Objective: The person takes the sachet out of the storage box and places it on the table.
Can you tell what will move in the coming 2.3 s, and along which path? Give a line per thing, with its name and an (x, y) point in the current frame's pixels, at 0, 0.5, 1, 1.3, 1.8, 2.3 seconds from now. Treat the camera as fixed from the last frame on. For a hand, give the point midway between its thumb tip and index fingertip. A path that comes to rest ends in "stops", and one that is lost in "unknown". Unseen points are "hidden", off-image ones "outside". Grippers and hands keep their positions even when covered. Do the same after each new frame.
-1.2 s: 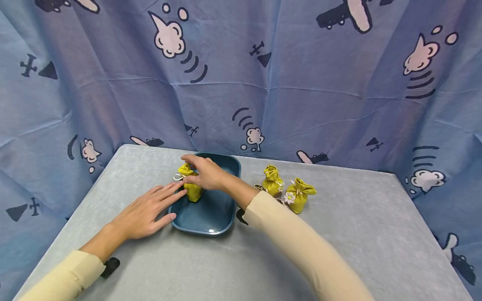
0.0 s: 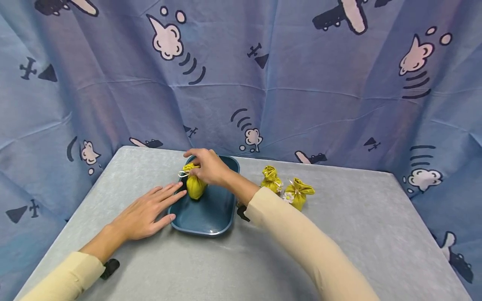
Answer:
yellow drawstring sachet: (195, 183) (206, 167) (227, 158) (237, 158) (246, 159) (254, 162)
right hand: (195, 165) (207, 148) (230, 139) (239, 139) (250, 140) (257, 143)

